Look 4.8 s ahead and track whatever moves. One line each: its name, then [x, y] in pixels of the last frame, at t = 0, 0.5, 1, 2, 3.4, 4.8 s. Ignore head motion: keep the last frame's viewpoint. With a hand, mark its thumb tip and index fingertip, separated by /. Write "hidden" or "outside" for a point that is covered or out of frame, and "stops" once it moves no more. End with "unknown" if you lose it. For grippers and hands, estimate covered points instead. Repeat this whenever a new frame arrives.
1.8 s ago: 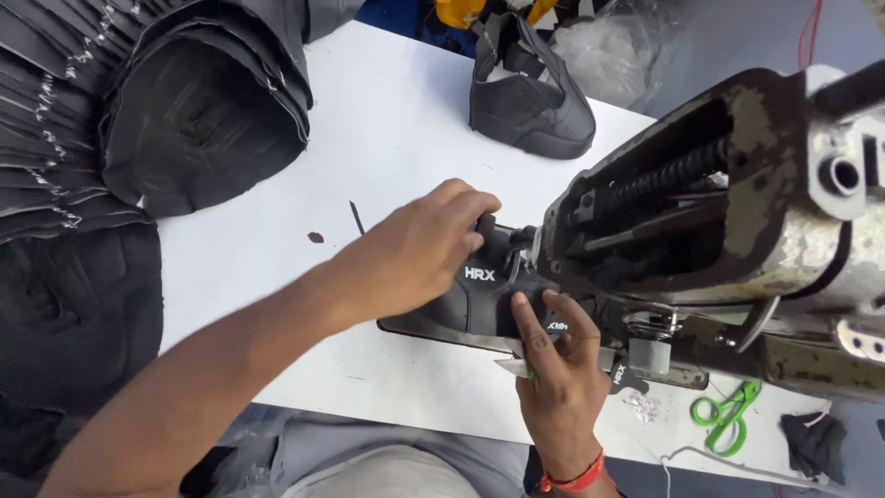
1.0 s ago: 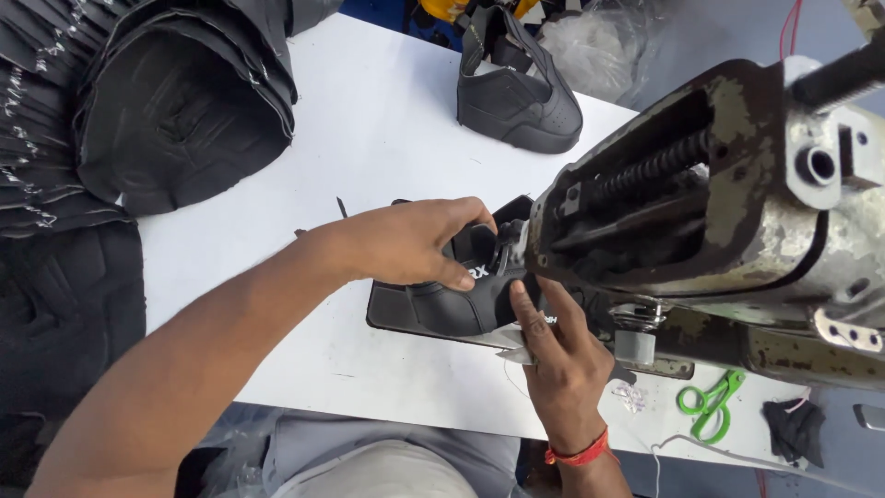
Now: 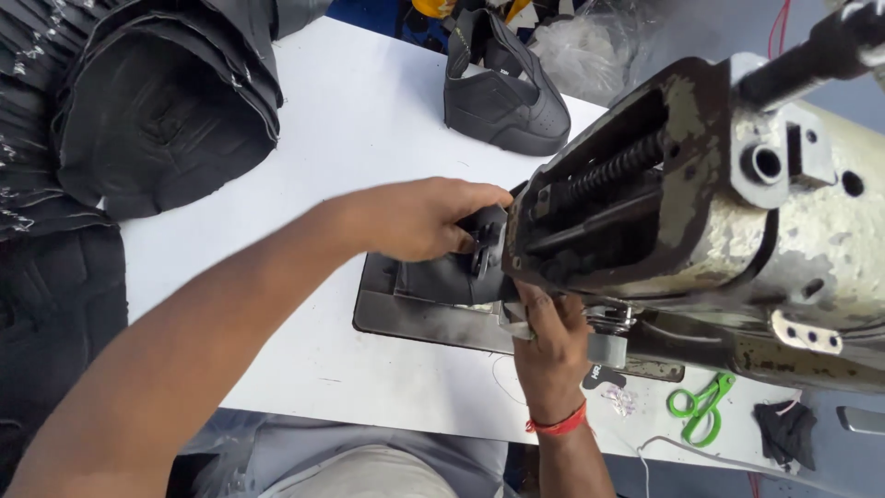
black shoe upper with HRX logo: [456, 266] [459, 234] [458, 221] stops
black shoe upper with pull strap: hidden hidden hidden [203, 209] [479, 418] [494, 407]
green-handled thread snips: [520, 326] [536, 357] [548, 382] [579, 354] [613, 428] [557, 440]
black HRX logo patch: hidden hidden [546, 346] [553, 329] hidden [478, 432]
left hand: [469, 243]/[517, 207] [498, 219]/[529, 205] [402, 189]/[398, 150] [143, 203]/[108, 211] [466, 481]/[458, 394] [490, 427]/[481, 396]
right hand: [526, 300]/[520, 275] [530, 312]/[522, 271] [531, 366]/[535, 353] [560, 343]/[557, 340] [577, 420]/[578, 413] [504, 433]/[512, 420]

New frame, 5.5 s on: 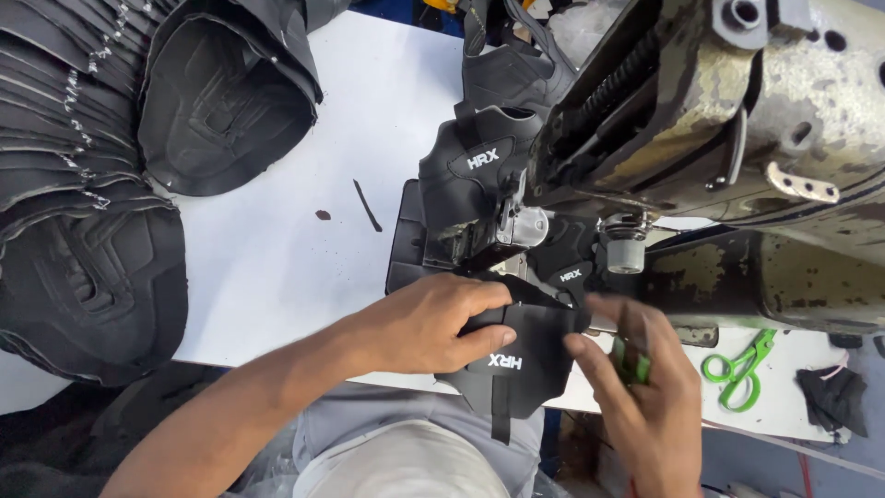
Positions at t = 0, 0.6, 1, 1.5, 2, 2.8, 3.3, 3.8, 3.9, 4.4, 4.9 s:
black shoe upper with pull strap: [509, 353] [503, 348] [505, 346] [504, 346] [496, 351] [489, 346] [485, 311] [483, 285] [483, 284] [488, 269] [481, 254]
green-handled thread snips: [626, 357] [582, 326] [582, 323] [582, 323] [575, 336] [572, 333] [565, 283] [564, 274] hidden hidden hidden
black HRX logo patch: [505, 360] [503, 359] [503, 356] [503, 355] [497, 362] [491, 357] [484, 314] [483, 288] [483, 288] [486, 263] [487, 246]
left hand: [511, 340]/[495, 322] [503, 345]/[490, 331] [501, 341]/[500, 327] [503, 340]/[494, 329] [499, 344]/[493, 327] [492, 325]/[479, 320] [482, 276]/[477, 270] [480, 250]/[471, 254] [480, 247]/[475, 250] [474, 242]/[483, 233] [459, 175]/[448, 137]
right hand: [585, 333]/[602, 311] [525, 353]/[552, 320] [524, 351]/[557, 314] [523, 351]/[556, 307] [521, 365]/[550, 321] [514, 360]/[546, 322] [517, 318]/[565, 261] [516, 291]/[540, 260] [511, 283]/[541, 270] [511, 265]/[535, 254] [513, 253]/[525, 241]

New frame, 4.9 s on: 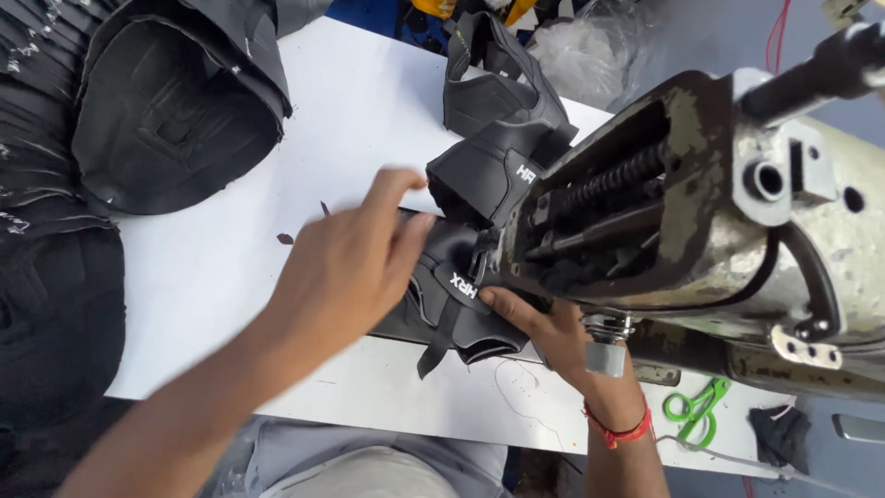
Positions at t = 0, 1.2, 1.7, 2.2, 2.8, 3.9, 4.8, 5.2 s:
black shoe upper with HRX logo: [491, 173] [491, 173] [491, 173] [491, 173] [491, 173] [384, 238] [455, 46] hidden
black shoe upper with pull strap: [456, 293] [456, 288] [460, 266] [452, 243] [465, 254] [438, 316] [438, 316] [445, 304]
green-handled thread snips: hidden [530, 309] hidden hidden hidden [529, 380] [501, 337] [576, 324]
black HRX logo patch: [463, 285] [458, 253] [455, 247] [453, 239] [460, 239] [450, 298] [450, 298] [455, 291]
left hand: [435, 220]/[426, 178] [458, 272]/[470, 222] [460, 260]/[440, 217] [450, 266]/[424, 219] [453, 204]/[434, 206] [376, 278]/[361, 261] [378, 148]/[322, 46] [425, 333]/[446, 252]
right hand: [490, 299]/[502, 282] [498, 296]/[523, 275] [540, 249]/[534, 222] [542, 235]/[545, 212] [562, 264]/[568, 247] [510, 384]/[544, 352] [444, 331]/[495, 311] [532, 323]/[535, 301]

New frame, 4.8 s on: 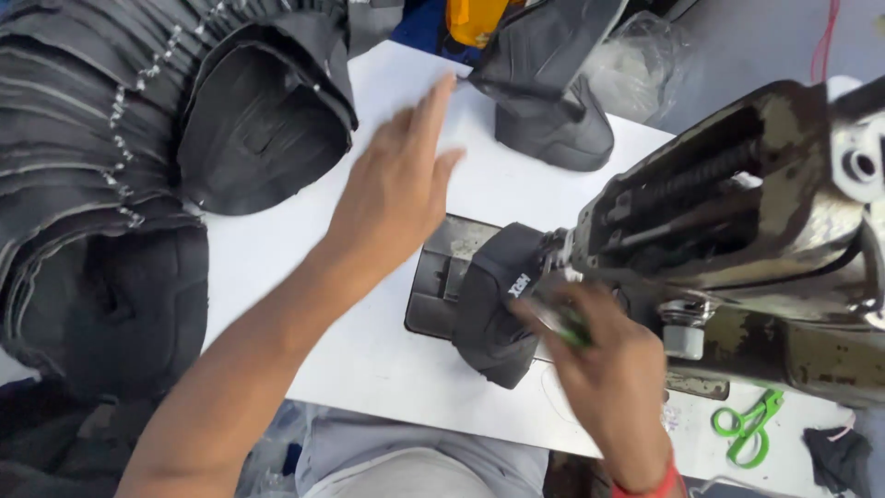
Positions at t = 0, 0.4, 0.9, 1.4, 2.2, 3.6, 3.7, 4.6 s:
green-handled thread snips: [564, 322] [624, 320] [591, 303] [593, 301] [587, 300] [602, 303] [599, 304] [592, 304]
left hand: [457, 141]/[424, 46] [488, 318]/[503, 245] [500, 272]/[496, 251] [516, 309]/[504, 256] [519, 286]/[503, 258] [518, 291]/[502, 260] [520, 293]/[503, 260] [519, 280]/[484, 294]
right hand: [509, 314]/[557, 298] [579, 318]/[583, 297] [542, 305]/[542, 301] [551, 297]/[546, 296] [550, 296]/[542, 284] [557, 293]/[563, 305] [546, 292]/[548, 307] [548, 288]/[543, 308]

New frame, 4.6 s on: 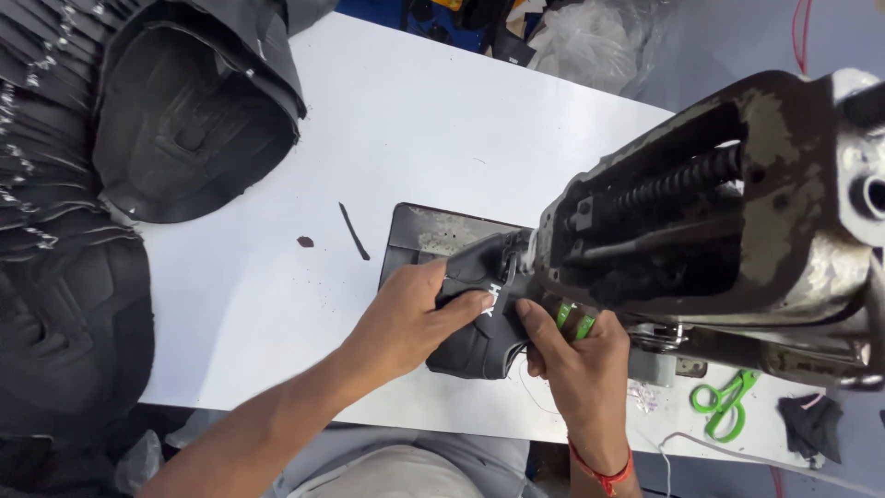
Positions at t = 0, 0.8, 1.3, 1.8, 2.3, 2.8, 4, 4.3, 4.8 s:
black shoe upper with pull strap: [481, 311] [474, 282] [478, 293] [481, 281] [482, 253] [475, 246] [469, 292] [468, 297] [471, 301]
green-handled thread snips: [573, 318] [580, 300] [519, 411] [520, 400] [535, 352] [551, 341] [525, 350] [520, 349] [522, 363]
black HRX logo patch: [491, 300] [484, 273] [490, 281] [492, 272] [494, 237] [482, 231] [484, 276] [484, 276] [486, 289]
left hand: [493, 298]/[457, 312] [484, 279]/[481, 266] [486, 301]/[483, 265] [492, 294]/[492, 240] [494, 273]/[491, 211] [482, 255]/[475, 207] [482, 286]/[459, 241] [489, 303]/[470, 231] [484, 312]/[490, 242]
right hand: [526, 303]/[522, 324] [539, 311]/[524, 276] [486, 376]/[504, 339] [482, 365]/[505, 323] [508, 327]/[525, 285] [517, 318]/[528, 278] [550, 333]/[531, 289] [545, 324]/[526, 288] [529, 327]/[519, 296]

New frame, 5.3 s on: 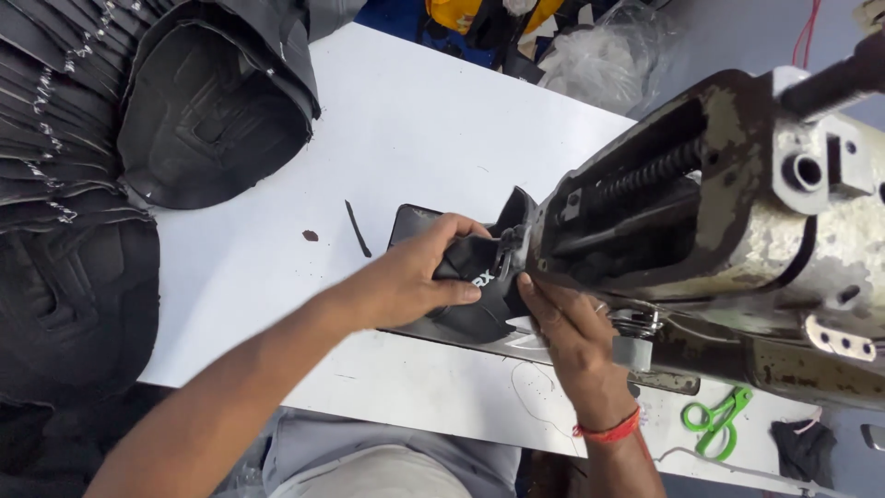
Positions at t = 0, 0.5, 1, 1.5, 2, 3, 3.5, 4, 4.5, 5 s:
black shoe upper with pull strap: [477, 284] [484, 265] [490, 232] [502, 211] [485, 221] stops
black shoe upper with pull strap: hidden hidden hidden hidden [228, 101] [336, 306] [421, 404] [471, 430] [473, 415] [476, 407]
green-handled thread snips: [526, 333] [534, 332] [537, 355] [539, 375] [560, 376] [597, 378] [599, 450] [550, 417] [562, 413] [565, 397]
black HRX logo patch: [481, 279] [491, 255] [502, 229] [514, 201] [501, 209] stops
black HRX logo patch: hidden hidden hidden hidden [563, 349] [548, 353] [544, 460] [476, 445] [473, 438] [479, 427]
left hand: [478, 298]/[485, 243] [493, 248]/[505, 205] [512, 222]/[532, 181] [547, 151]/[517, 169] [282, 88]/[254, 81] [327, 373]/[330, 365] [414, 412]/[404, 386] [489, 406]/[481, 395] [485, 413]/[475, 394] [490, 400]/[481, 388]
right hand: [537, 305]/[522, 275] [544, 296]/[535, 272] [539, 299]/[538, 279] [530, 342]/[528, 316] [610, 311]/[613, 301] [559, 367]/[560, 361] [566, 436]/[566, 401] [483, 431]/[539, 360] [489, 427]/[518, 380] [490, 417]/[518, 369]

